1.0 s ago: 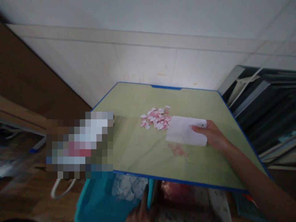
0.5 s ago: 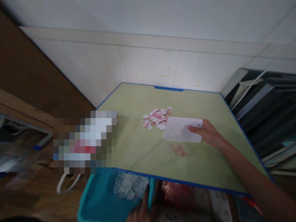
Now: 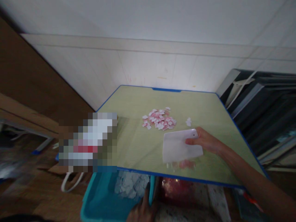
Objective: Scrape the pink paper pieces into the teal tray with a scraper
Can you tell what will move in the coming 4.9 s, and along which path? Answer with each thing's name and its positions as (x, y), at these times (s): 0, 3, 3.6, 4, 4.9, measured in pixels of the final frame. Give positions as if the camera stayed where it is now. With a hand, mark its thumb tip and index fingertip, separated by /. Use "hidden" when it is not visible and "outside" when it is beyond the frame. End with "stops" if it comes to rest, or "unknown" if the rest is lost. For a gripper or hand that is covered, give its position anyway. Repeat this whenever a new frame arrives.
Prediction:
white plastic scraper: (182, 146) (197, 119) (201, 118) (200, 118) (199, 121)
right hand: (187, 144)/(183, 143) (200, 118)/(203, 119) (205, 117)/(206, 115) (204, 117)/(206, 116) (202, 118)/(204, 116)

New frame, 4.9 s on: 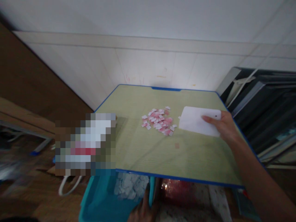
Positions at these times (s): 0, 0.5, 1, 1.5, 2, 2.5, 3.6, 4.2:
white plastic scraper: (200, 121) (198, 120) (200, 125) (200, 120) (198, 127) (196, 127) (198, 122) (201, 124)
right hand: (203, 118)/(205, 116) (202, 117)/(202, 116) (202, 120)/(203, 119) (204, 118)/(203, 116) (202, 124)/(200, 123) (201, 127)/(199, 126) (202, 121)/(201, 119) (205, 123)/(204, 121)

